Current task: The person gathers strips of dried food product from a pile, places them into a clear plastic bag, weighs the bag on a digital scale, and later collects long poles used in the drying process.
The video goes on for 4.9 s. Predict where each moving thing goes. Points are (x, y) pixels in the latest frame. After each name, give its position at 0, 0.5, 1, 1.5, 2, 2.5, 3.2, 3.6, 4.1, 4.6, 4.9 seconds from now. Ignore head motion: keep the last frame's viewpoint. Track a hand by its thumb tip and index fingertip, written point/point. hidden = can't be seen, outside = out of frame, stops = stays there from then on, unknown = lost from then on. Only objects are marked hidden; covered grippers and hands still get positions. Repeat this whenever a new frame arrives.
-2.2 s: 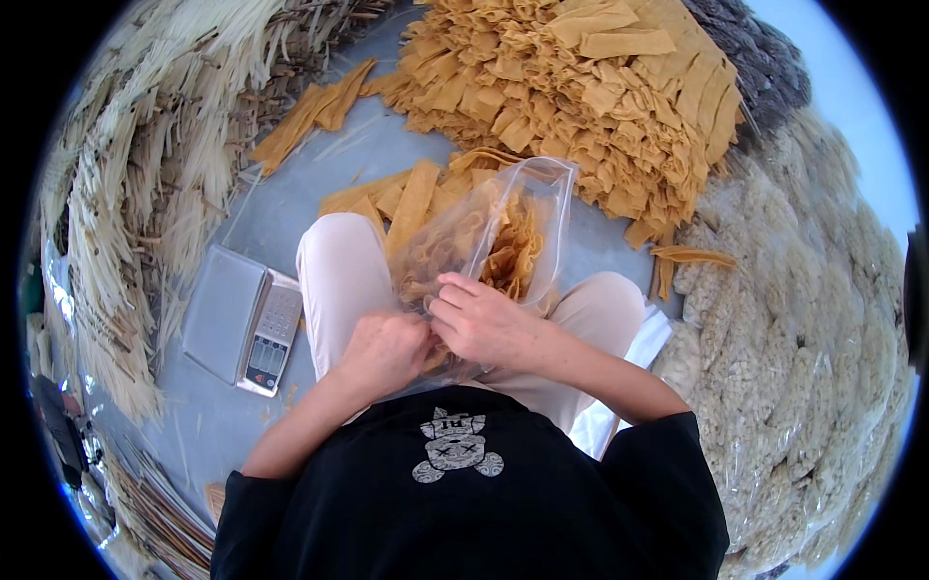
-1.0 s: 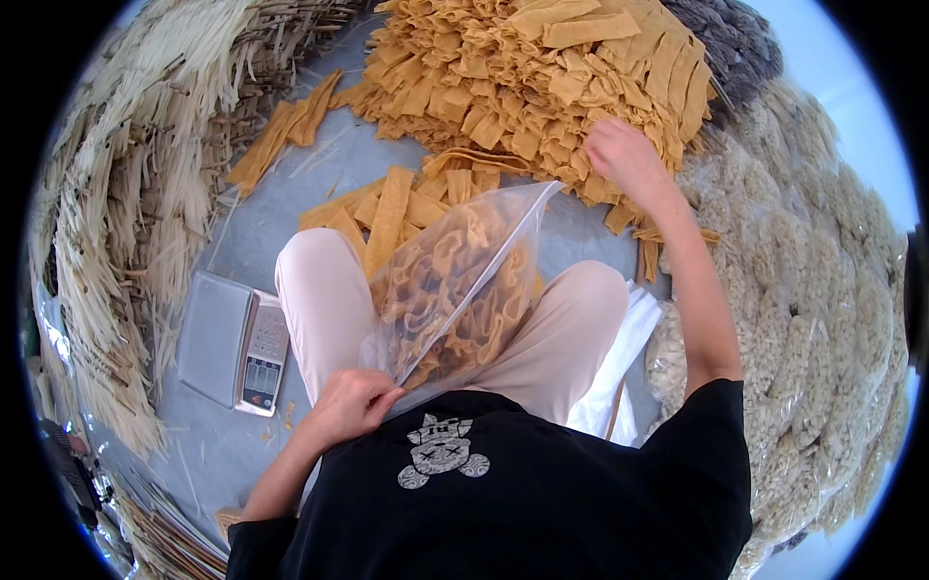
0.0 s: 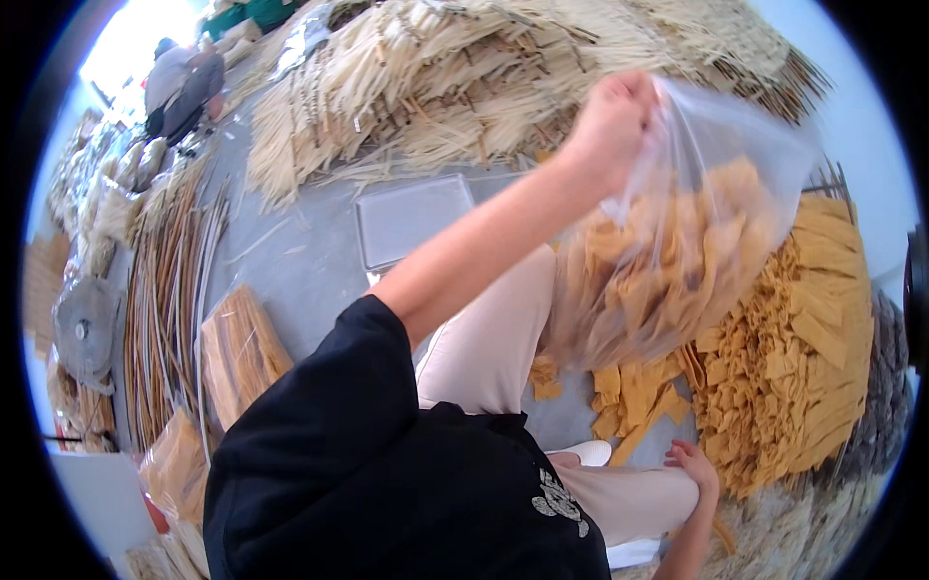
clear plastic bag full of orange strips: (675, 239) (255, 155) (199, 404) (215, 411) hidden hidden hidden hidden hidden hidden hidden
clear plastic zip bag: hidden hidden hidden hidden hidden (578, 538) (575, 535) (653, 540) (702, 420) (689, 445) (673, 431)
left hand: (656, 107)/(653, 112) (112, 162)/(111, 163) (190, 422)/(193, 421) (272, 427)/(281, 430) (439, 227)/(443, 222) (581, 242)/(581, 240) (588, 239)/(584, 240) (628, 344)/(634, 341) (643, 424)/(636, 436) (632, 425)/(628, 436) (622, 411)/(616, 422)
right hand: (675, 447)/(673, 441) (667, 434)/(658, 436) (670, 436)/(660, 439) (667, 443)/(657, 445) (680, 462)/(677, 452) (542, 515)/(549, 537) (570, 544)/(565, 542) (705, 534)/(707, 530) (644, 449)/(648, 449) (630, 439)/(632, 443) (624, 423)/(622, 422)

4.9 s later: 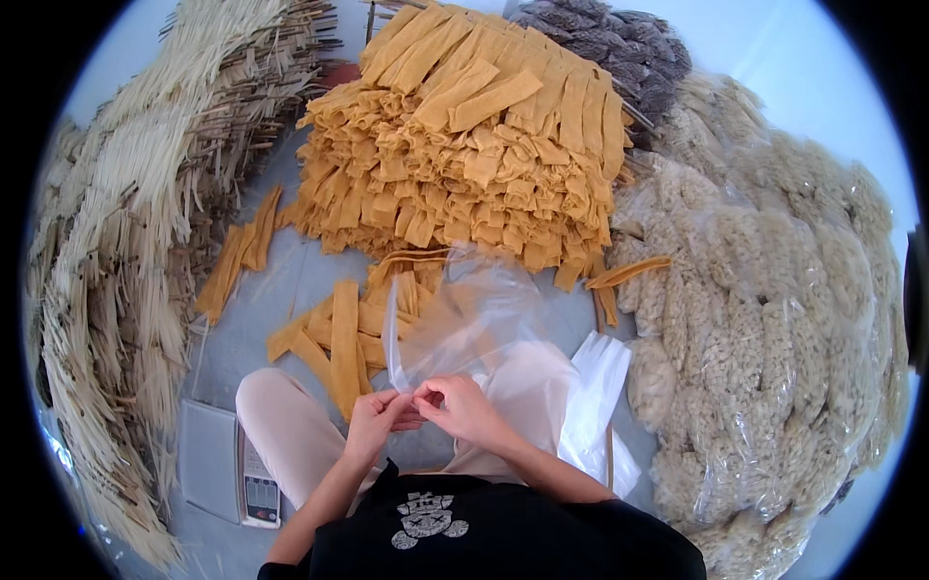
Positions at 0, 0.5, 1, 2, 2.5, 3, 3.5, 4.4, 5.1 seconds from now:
clear plastic zip bag: (472, 331) (451, 355) (433, 362) (358, 354) (338, 366) (345, 358) (358, 353) (372, 321) (370, 318)
left hand: (408, 397)/(421, 402) (394, 409)/(403, 409) (374, 406)/(377, 408) (240, 373)/(236, 348) (193, 356)/(204, 353) (200, 363)/(197, 338) (221, 329)/(231, 335) (337, 299)/(331, 292) (331, 300)/(324, 292)
right hand: (420, 402)/(421, 400) (395, 406)/(403, 412) (381, 408)/(387, 411) (496, 343)/(501, 353) (475, 362)/(485, 363) (501, 356)/(506, 355) (498, 280)/(495, 285) (463, 106)/(504, 106) (482, 137)/(489, 118)

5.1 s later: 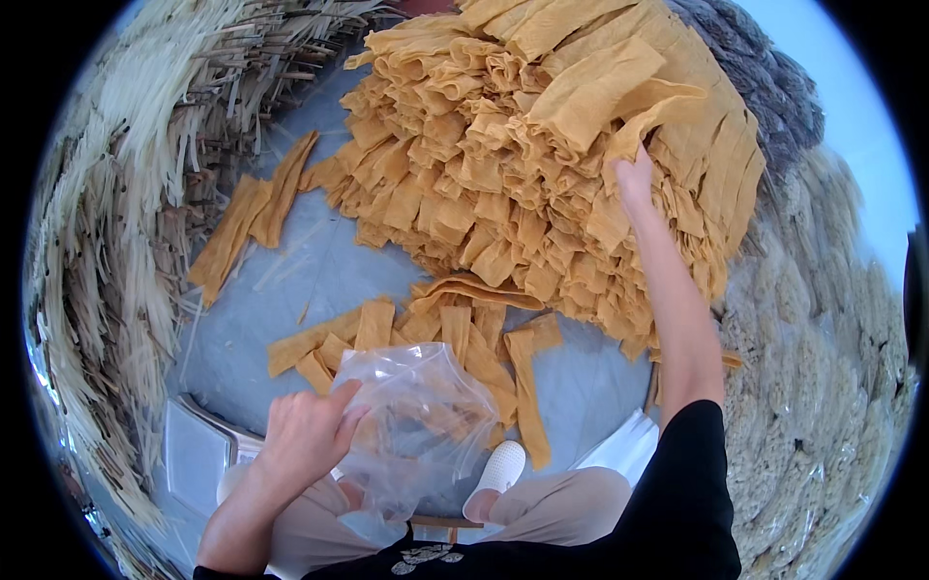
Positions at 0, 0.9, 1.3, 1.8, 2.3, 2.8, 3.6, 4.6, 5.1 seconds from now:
clear plastic zip bag: (414, 423) (411, 438) (412, 420) (415, 410) (421, 409) (418, 413) (395, 445) (355, 509) (281, 425)
bunch of wide orange dried strips: (624, 110) (649, 169) (625, 152) (625, 152) (615, 140) (602, 153) (674, 409) (439, 554) (343, 385)
left hand: (364, 413)/(354, 390) (363, 418)/(355, 399) (364, 407)/(358, 385) (365, 402)/(360, 379) (370, 401)/(366, 376) (365, 401)/(360, 379) (324, 350)/(323, 374) (303, 405)/(337, 381) (188, 324)/(223, 334)
right hand: (617, 159)/(631, 135) (650, 178)/(649, 190) (654, 143)/(700, 187) (655, 179)/(664, 150) (634, 162)/(602, 104) (620, 179)/(593, 118) (645, 341)/(668, 277) (385, 449)/(390, 408) (322, 386)/(326, 376)

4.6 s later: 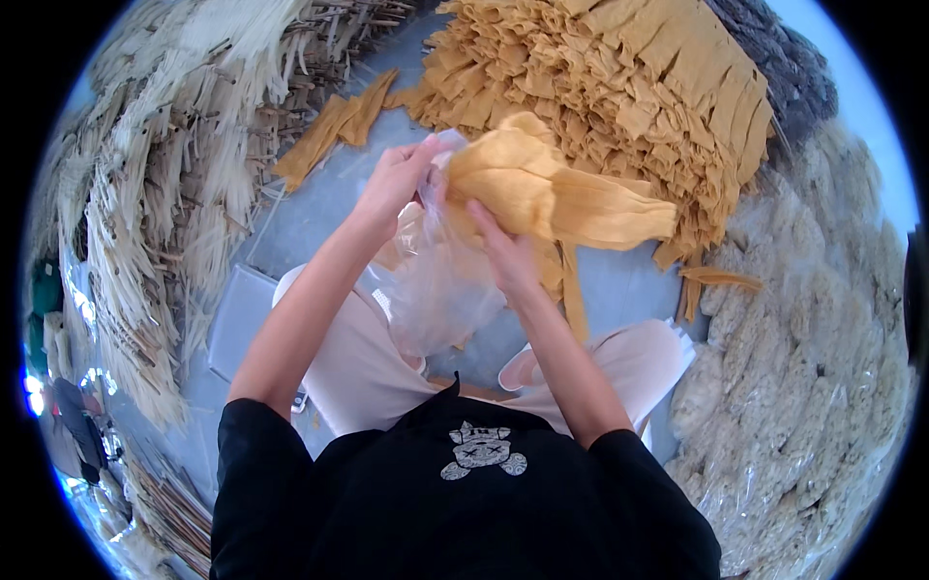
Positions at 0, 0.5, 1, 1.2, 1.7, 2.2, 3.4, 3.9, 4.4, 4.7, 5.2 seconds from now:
clear plastic zip bag: (436, 268) (382, 206) (347, 188) (346, 190) (357, 199) (356, 197) (347, 196) (322, 171) (360, 182) (391, 181) (395, 216)
bunch of wide orange dried strips: (530, 191) (424, 204) (381, 188) (379, 186) (384, 185) (375, 185) (383, 191) (360, 159) (392, 178) (419, 169) (446, 177)
long flat orange dried strip: hidden hidden (434, 255) (435, 259) (423, 246) (401, 183) (395, 182) (359, 144) (398, 164) (418, 163) hidden
handful of orange dried strips: hidden hidden hidden hidden (416, 286) (416, 286) (416, 286) (414, 248) (487, 225) (502, 156) (454, 167)
left hand: (434, 136)/(448, 151) (338, 111)/(358, 129) (306, 128)/(320, 132) (313, 146)/(321, 142) (339, 163)/(344, 157) (335, 165)/(341, 162) (303, 153)/(311, 150) (268, 141)/(273, 134) (317, 131)/(324, 128) (361, 135)/(369, 133) (403, 186)/(401, 191)
right hand: (472, 209)/(476, 193) (402, 226)/(403, 225) (440, 268)/(452, 265) (428, 274)/(448, 267) (456, 251)/(450, 236) (428, 188)/(429, 168) (456, 210)/(462, 208) (425, 287)/(432, 276) (474, 274)/(499, 262) (521, 215)/(539, 192) (415, 218)/(406, 209)

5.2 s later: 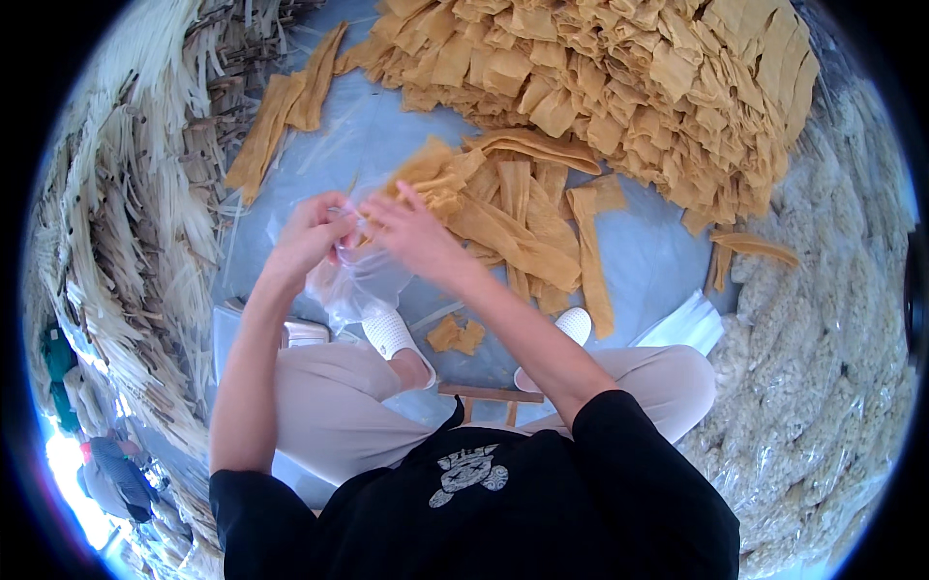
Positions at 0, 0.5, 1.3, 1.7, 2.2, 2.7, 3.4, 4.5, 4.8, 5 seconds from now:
clear plastic zip bag: (356, 261) (362, 249) (369, 252) (372, 239) (372, 245) (332, 251) (344, 256) (369, 249) stops
bunch of wide orange dried strips: (414, 188) (393, 205) (391, 209) (400, 199) (398, 202) (415, 188) (436, 191) (423, 208) stops
flat orange dried strip: (515, 244) (511, 226) (464, 179) (476, 157) hidden hidden hidden hidden hidden hidden
folded orange dried strip: (534, 146) (534, 146) (534, 146) (533, 149) (605, 135) (390, 205) (425, 188) hidden hidden hidden
left hand: (357, 218)/(356, 222) (330, 200)/(331, 209) (346, 194)/(343, 206) (355, 181)/(350, 194) (352, 175)/(350, 188) (372, 194)/(371, 193) (387, 209)/(385, 212) (402, 219)/(394, 225) stops
right hand: (387, 238)/(373, 228) (507, 264)/(530, 239) (460, 186)/(468, 163) (543, 158)/(546, 152) (579, 160)/(597, 146) (368, 234)/(361, 234) (421, 236)/(430, 199) (645, 78)/(688, 37) (633, 73)/(671, 34) (641, 77)/(673, 35)

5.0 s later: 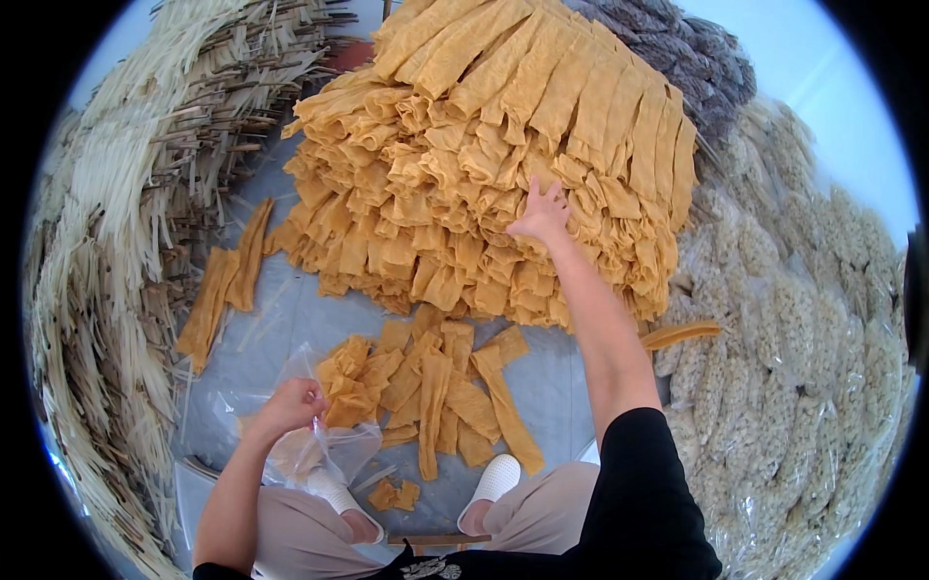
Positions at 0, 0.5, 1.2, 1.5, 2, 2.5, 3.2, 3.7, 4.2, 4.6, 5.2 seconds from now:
bunch of wide orange dried strips: (344, 389) (341, 387) (344, 386) (337, 392) (318, 412) (318, 412) (318, 412) (318, 412) (318, 412) (318, 412) hidden
left hand: (327, 404)/(320, 409) (324, 403)/(315, 410) (321, 404)/(314, 410) (316, 397)/(310, 402) (290, 543)/(282, 505) (261, 531)/(264, 512) (264, 548)/(266, 538) outside (156, 572)/(161, 568) (144, 557)/(157, 555) (72, 380)/(86, 392)
right hand: (515, 232)/(539, 177) (541, 203)/(538, 191) (498, 272)/(515, 229) (530, 456)/(523, 429) (564, 506)/(559, 485) (572, 510)/(557, 499) (568, 485)/(558, 485) outside/(515, 556) (624, 535)/(615, 528) (488, 508)/(489, 514) (430, 5)/(443, 8)

